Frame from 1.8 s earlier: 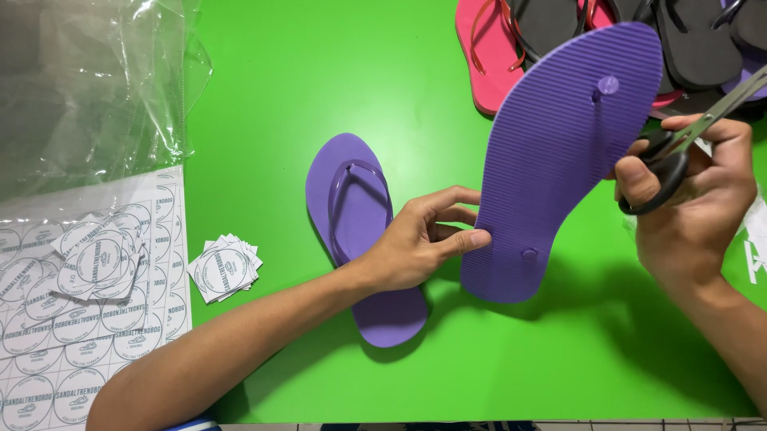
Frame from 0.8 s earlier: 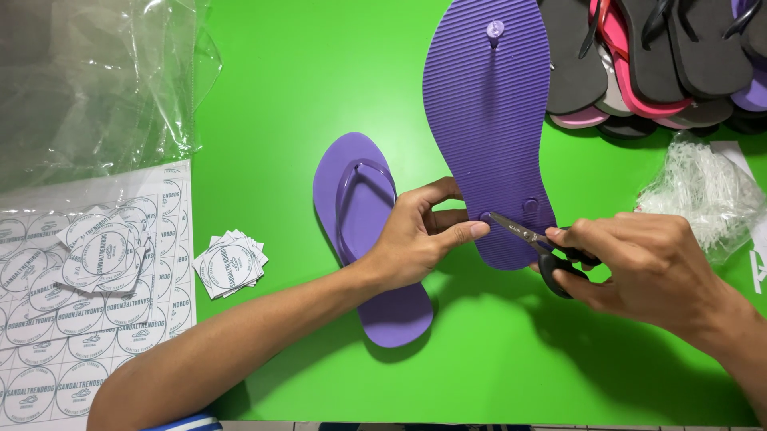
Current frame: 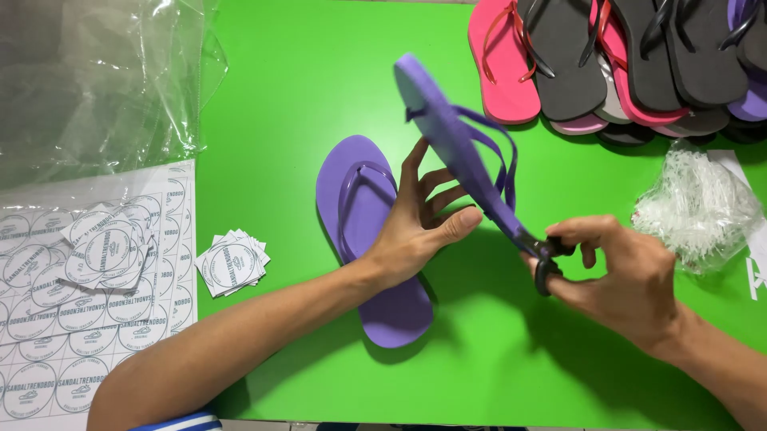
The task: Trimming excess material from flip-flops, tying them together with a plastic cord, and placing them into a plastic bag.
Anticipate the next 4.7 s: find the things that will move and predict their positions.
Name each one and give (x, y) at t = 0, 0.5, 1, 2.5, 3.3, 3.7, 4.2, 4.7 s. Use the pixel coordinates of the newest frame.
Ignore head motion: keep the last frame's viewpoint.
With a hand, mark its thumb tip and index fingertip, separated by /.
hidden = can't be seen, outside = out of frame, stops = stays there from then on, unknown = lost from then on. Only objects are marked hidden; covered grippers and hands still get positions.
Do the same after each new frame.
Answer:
purple flip-flop with size sticker: (467, 162) (470, 218) (496, 233) (515, 233) (495, 189) (491, 192) (489, 189) (517, 221)
black-handled scissors: (539, 251) (547, 243) (566, 232) (566, 222) (553, 245) (574, 223) (587, 206) (584, 205)
left hand: (471, 216)/(430, 136) (490, 234)/(482, 234) (488, 245)/(487, 234) (498, 235)/(513, 193) (482, 215)/(492, 204) (483, 215)/(491, 202) (478, 212)/(485, 203) (475, 205)/(445, 151)
right hand: (534, 259)/(559, 232) (519, 270)/(544, 223) (533, 263)/(561, 221) (537, 255)/(523, 210) (518, 276)/(538, 188) (533, 244)/(545, 205) (534, 237)/(547, 203) (550, 231)/(562, 199)

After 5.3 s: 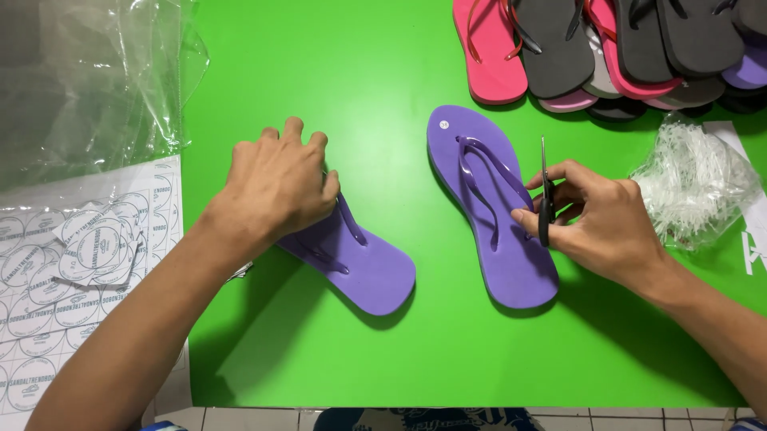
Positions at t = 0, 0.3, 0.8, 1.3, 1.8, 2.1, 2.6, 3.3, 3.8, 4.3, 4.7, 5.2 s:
purple flip-flop: (336, 243) (335, 245) (466, 280) (480, 275) (451, 276) (441, 275) (442, 276) (440, 278) (442, 278) (441, 280) stops
black-handled scissors: (546, 195) (554, 192) (594, 196) (598, 203) (554, 219) (539, 226) (543, 222) (543, 225) (539, 226) stops
left hand: (332, 172)/(311, 155) (290, 176)/(294, 172) (480, 201)/(478, 222) (484, 203)/(501, 193) (473, 210)/(505, 172) (480, 201)/(487, 187) (485, 207)/(490, 192) (480, 209)/(486, 196) (483, 211)/(490, 197) (482, 213)/(488, 199) (474, 217)/(479, 204) (476, 218)/(482, 203)
right hand: (516, 222)/(530, 190) (517, 216)/(538, 181) (552, 233)/(551, 176) (540, 231)/(556, 189) (518, 249)/(559, 196) (523, 257)/(547, 210) (534, 246)/(551, 204) (561, 232)/(551, 207) (532, 246)/(549, 214) (530, 244)/(549, 214) (527, 244)/(544, 223) (531, 241)/(549, 224)

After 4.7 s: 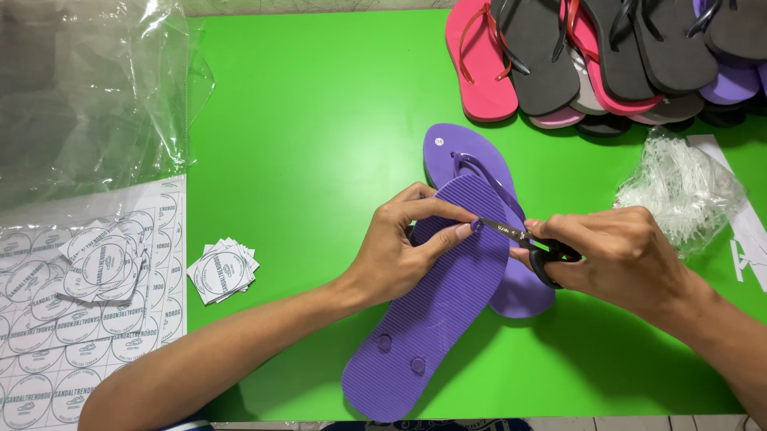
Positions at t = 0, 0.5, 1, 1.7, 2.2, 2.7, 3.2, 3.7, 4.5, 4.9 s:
purple flip-flop: (433, 296) (435, 294) (435, 295) (432, 299) (422, 301) (386, 313) stops
black-handled scissors: (530, 241) (530, 241) (531, 242) (526, 242) (530, 242) (526, 271) (526, 282) stops
left hand: (469, 229)/(474, 216) (471, 229)/(476, 215) (470, 229)/(477, 217) (469, 228)/(469, 223) (472, 233)/(478, 225) (469, 286)/(474, 291) (467, 297)/(469, 306) stops
right hand: (521, 255)/(536, 234) (525, 251)/(541, 235) (537, 247)/(541, 234) (538, 240)/(532, 225) (538, 243)/(537, 220) (542, 261)/(523, 247) (539, 271)/(518, 259) (534, 271)/(524, 268) (535, 281)/(521, 262) (535, 277)/(520, 265)

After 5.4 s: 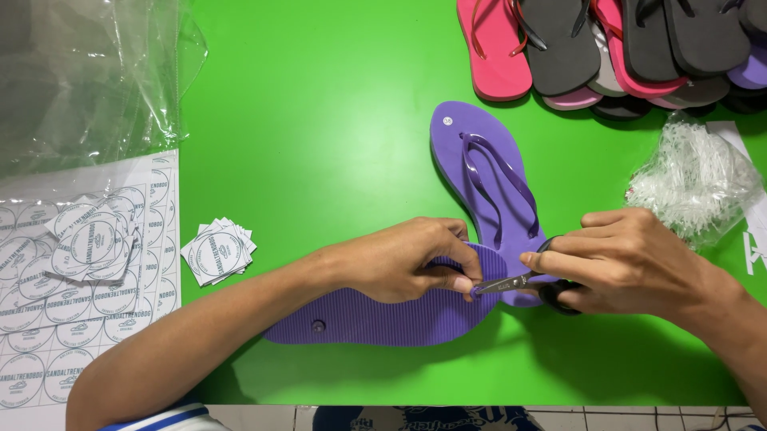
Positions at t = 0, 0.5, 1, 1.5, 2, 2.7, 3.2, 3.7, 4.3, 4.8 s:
purple flip-flop: (386, 303) (383, 301) (393, 295) (443, 296) (451, 299) (457, 304) (462, 307) (465, 314) stops
black-handled scissors: (532, 280) (531, 273) (529, 252) (533, 236) (528, 237) (530, 235) (532, 233) (529, 236) (528, 239) (528, 244)
left hand: (470, 290)/(475, 297) (471, 285)/(471, 291) (478, 252)/(483, 251) (474, 212)/(477, 205) (476, 216)/(475, 209) (475, 216)/(475, 213) (477, 217)/(478, 216) (481, 225)/(484, 221) (481, 231)/(482, 225) (483, 236)/(485, 231)
right hand: (549, 278)/(531, 253) (543, 274)/(533, 250) (500, 278)/(528, 233) (518, 242)/(553, 230) (516, 241)/(545, 225) (548, 233)/(542, 227) (532, 238)/(548, 222) (554, 234)/(548, 222) (549, 238)/(547, 227) (537, 237)/(559, 247)

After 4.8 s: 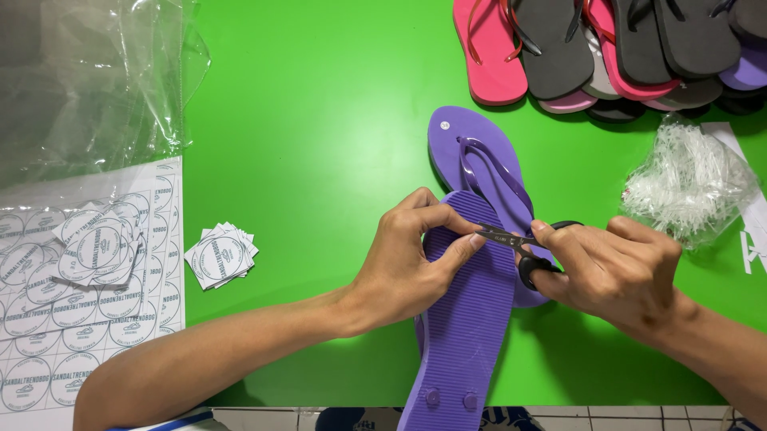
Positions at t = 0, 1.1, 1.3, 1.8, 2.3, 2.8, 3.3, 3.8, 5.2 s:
purple flip-flop: (465, 316) (474, 309) (476, 299) (483, 295) (490, 311) (489, 316) (494, 312) stops
black-handled scissors: (525, 244) (534, 226) (536, 222) (534, 219) (533, 223) stops
left hand: (480, 237)/(481, 232) (467, 233)/(485, 192) (461, 215)/(481, 179) (462, 211)/(478, 201) (470, 224)/(482, 218) (469, 227)/(481, 222) (474, 228)/(482, 219) (475, 233)/(484, 220) (473, 229)/(473, 224)
right hand: (533, 237)/(555, 247) (503, 244)/(529, 203) (537, 228)/(548, 199) (538, 221)/(552, 205) (537, 218)/(540, 211) (556, 222)/(545, 213) (546, 217)/(550, 213) (557, 215)/(552, 218) (544, 217)/(543, 213)

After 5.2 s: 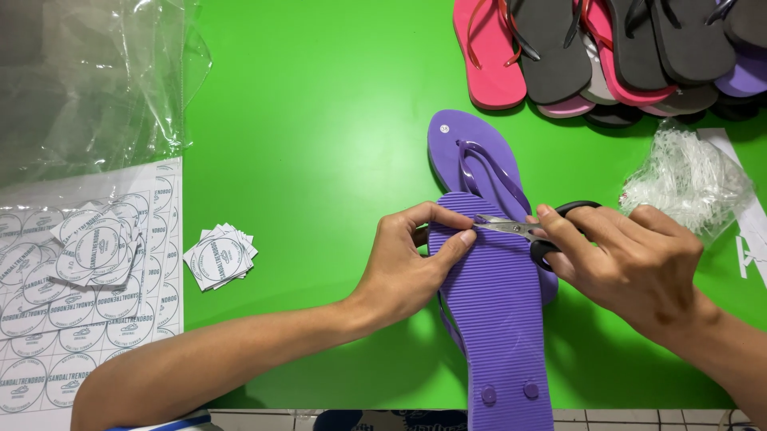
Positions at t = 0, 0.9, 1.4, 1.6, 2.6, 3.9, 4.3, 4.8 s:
purple flip-flop: (495, 316) (493, 316) (494, 317) (493, 317) (488, 320) (479, 313) (491, 313) (499, 327)
black-handled scissors: (535, 230) (535, 234) (536, 235) (534, 236) (539, 247) (541, 252) (541, 237) (546, 227)
left hand: (474, 232)/(474, 227) (473, 232)/(473, 228) (476, 231)/(477, 228) (475, 233)/(476, 232) (481, 239)/(479, 234) (480, 237)/(487, 222) (477, 230)/(491, 208) (481, 239)/(485, 223)
right hand: (544, 220)/(542, 216) (551, 229)/(548, 220) (556, 234)/(552, 217) (551, 236)/(548, 224) (538, 271)/(559, 248) (534, 274)/(567, 262) (553, 237)/(548, 222) (542, 204)/(564, 228)

